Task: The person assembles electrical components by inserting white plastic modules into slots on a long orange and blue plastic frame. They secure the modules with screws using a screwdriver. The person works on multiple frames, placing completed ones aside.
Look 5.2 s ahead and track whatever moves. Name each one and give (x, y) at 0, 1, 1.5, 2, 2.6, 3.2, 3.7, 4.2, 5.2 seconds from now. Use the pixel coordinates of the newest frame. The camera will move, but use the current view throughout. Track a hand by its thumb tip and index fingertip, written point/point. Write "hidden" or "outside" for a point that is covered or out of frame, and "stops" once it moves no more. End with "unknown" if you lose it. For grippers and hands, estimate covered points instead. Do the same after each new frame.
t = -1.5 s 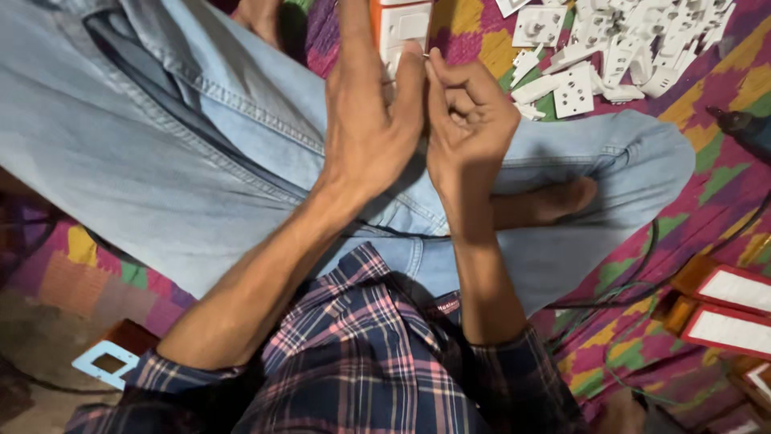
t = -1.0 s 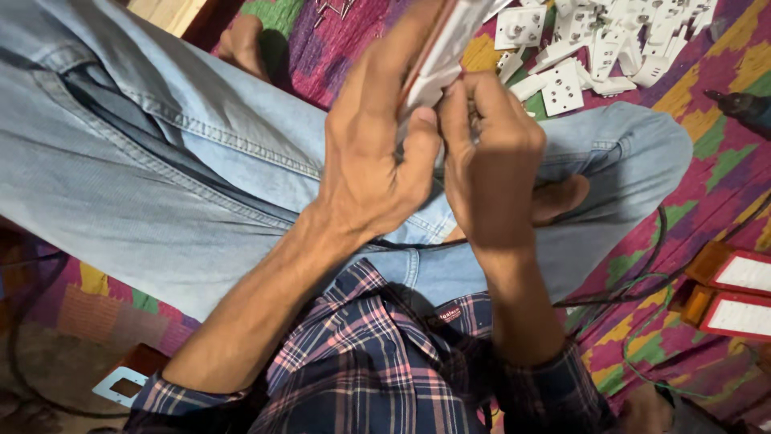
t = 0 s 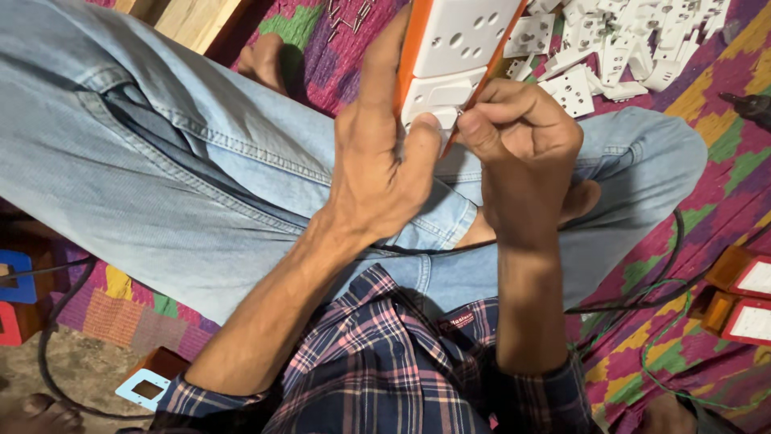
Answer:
orange switchboard panel with white modules: (458, 54) (362, 46) (403, 57) (434, 57) (434, 47) (429, 43) (413, 46) (405, 24) outside
left hand: (421, 116)/(397, 23) (385, 107)/outside (370, 91)/(425, 51) (394, 95)/(454, 51) (396, 100)/(449, 31) (386, 95)/(433, 44) (386, 74)/(418, 81) (380, 80)/(419, 40) (455, 110)/outside
right hand: (471, 123)/(484, 119) (417, 86)/(408, 76) (460, 127)/(466, 111) (437, 133)/(439, 113) (479, 97)/(471, 93) (438, 136)/(436, 108) (432, 116)/(428, 97) (490, 55)/(478, 66) (510, 117)/(513, 108)

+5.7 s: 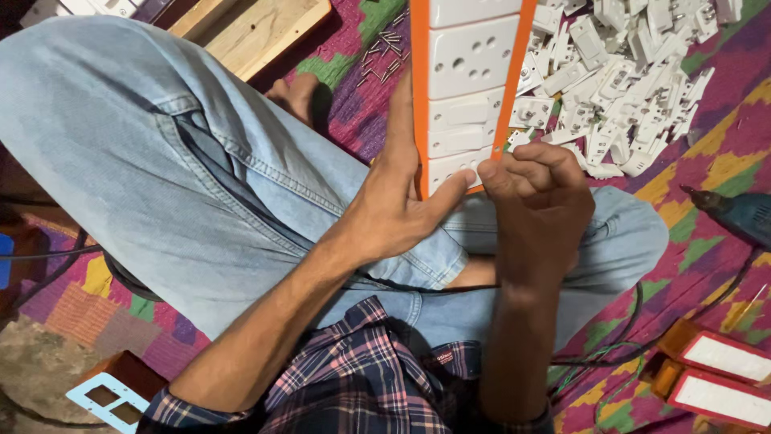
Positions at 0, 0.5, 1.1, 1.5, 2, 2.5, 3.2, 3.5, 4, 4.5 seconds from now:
orange switchboard panel with white modules: (470, 78) (409, 87) (450, 94) (482, 110) (490, 107) (487, 106) (481, 106) (475, 104) (567, 79) outside
left hand: (470, 174)/(419, 58) (405, 169)/(413, 44) (394, 179)/(456, 110) (413, 187)/(471, 132) (417, 194)/(480, 135) (420, 189)/(475, 133) (416, 184)/(465, 143) (411, 183)/(462, 141) (429, 227)/(440, 96) (82, 58)/outside
right hand: (487, 168)/(516, 156) (455, 158)/(454, 148) (464, 167)/(476, 155) (471, 225)/(511, 210) (468, 212)/(483, 207) (445, 222)/(462, 202) (468, 205)/(463, 197) (466, 229)/(457, 210) (703, 46)/outside outside

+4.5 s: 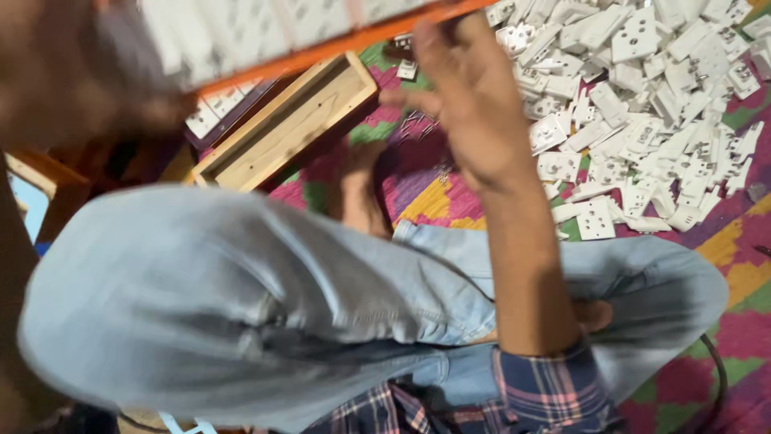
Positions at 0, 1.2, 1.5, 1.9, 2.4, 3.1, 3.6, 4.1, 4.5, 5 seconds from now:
orange switchboard panel with white modules: (301, 30) (284, 119) stops
light blue six-slot faceplate: hidden outside outside outside (336, 93) (312, 200) (347, 198) (194, 222) (170, 217) (168, 211)
long wooden box with orange sides: hidden outside outside outside (372, 103) (323, 212) (376, 208) (214, 224) (194, 198) (194, 192)
left hand: (203, 124)/(153, 13) (79, 215)/(102, 199) outside (111, 281)/(124, 229) (281, 213)/(272, 159) (218, 175)/(197, 135) (190, 221)/(179, 204) (169, 206)/(184, 195) (165, 210)/(183, 201) (170, 210)/(189, 203)
right hand: (441, 41)/(440, 4) (482, 105)/(475, 94) (485, 102)/(476, 85) (351, 200)/(340, 140) (537, 131)/(564, 59) (454, 156)/(421, 129) (370, 177)/(362, 156) outside outside outside

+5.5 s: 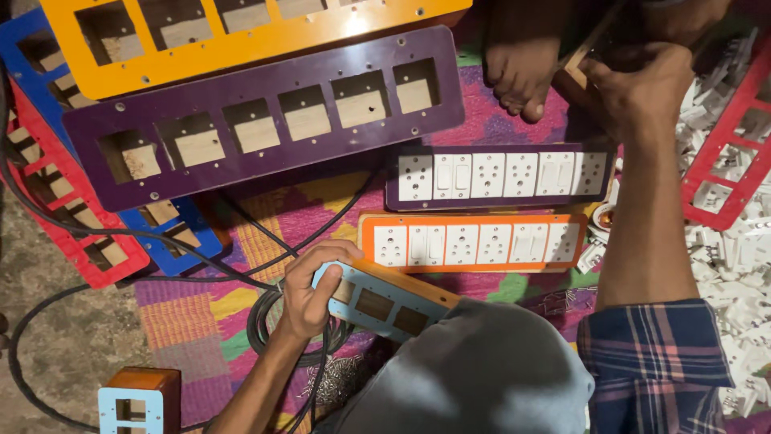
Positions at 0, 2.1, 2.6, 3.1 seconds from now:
long wooden box with orange sides: (400, 287) (405, 286) (415, 287) (430, 294)

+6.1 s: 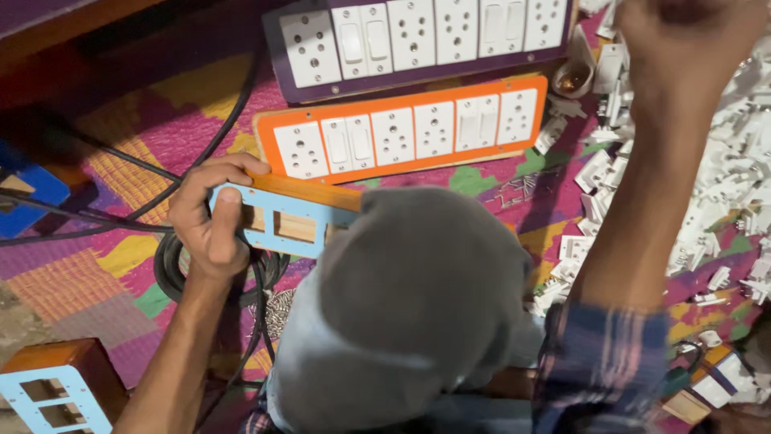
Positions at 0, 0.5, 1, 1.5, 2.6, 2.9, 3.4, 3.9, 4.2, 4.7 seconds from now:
light blue six-slot faceplate: (289, 224) (472, 237) outside outside outside outside outside outside outside outside
long wooden box with orange sides: (307, 195) (457, 213) (702, 178) (646, 326) (574, 418) stops
white socket module: hidden hidden hidden hidden hidden (643, 325) (710, 295) (700, 210) (724, 241) (747, 337)
left hand: (232, 186)/(244, 174) (246, 193)/(254, 183) outside outside (755, 270)/(747, 255) (695, 248)/(707, 228) (710, 314)/(740, 267) (724, 210)/(726, 159) (743, 241)/(758, 191) (765, 344)/outside
right hand: (644, 3)/outside (544, 260)/(535, 256) outside outside (587, 331)/(611, 327) (653, 343)/(664, 328) (716, 320)/(768, 313) (535, 209)/(545, 194) (537, 209)/(546, 203) (737, 347)/(747, 330)

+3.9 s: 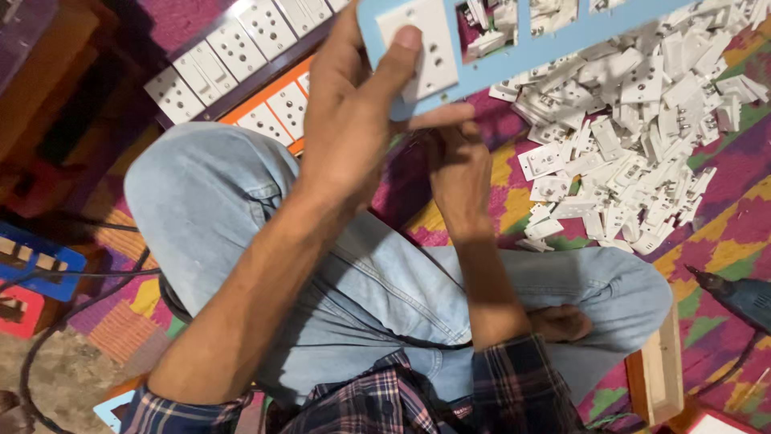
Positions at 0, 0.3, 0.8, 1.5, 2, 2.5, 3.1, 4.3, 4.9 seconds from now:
light blue six-slot faceplate: (524, 30) (563, 34) (659, 132) (641, 122) (595, 77) outside (258, 188) (261, 204) (516, 80)
white socket module: (418, 48) (447, 62) (526, 141) (516, 138) (436, 100) (453, 169) (477, 224) (463, 214) (501, 207)
left hand: (408, 35)/outside (433, 51)/(449, 1) (523, 137)/(553, 94) (525, 148)/(546, 100) (423, 65)/(457, 64) (442, 128)/(481, 137) (502, 174)/(513, 199) (458, 150)/(495, 179) (502, 164)/(514, 165)
right hand: (430, 138)/(430, 120) (427, 136)/(436, 127) (556, 160)/(561, 139) (545, 142)/(548, 123) (480, 196)/(473, 185) (470, 194)/(480, 189) (506, 214)/(540, 207) (528, 238)/(534, 201) (592, 147)/(615, 120)

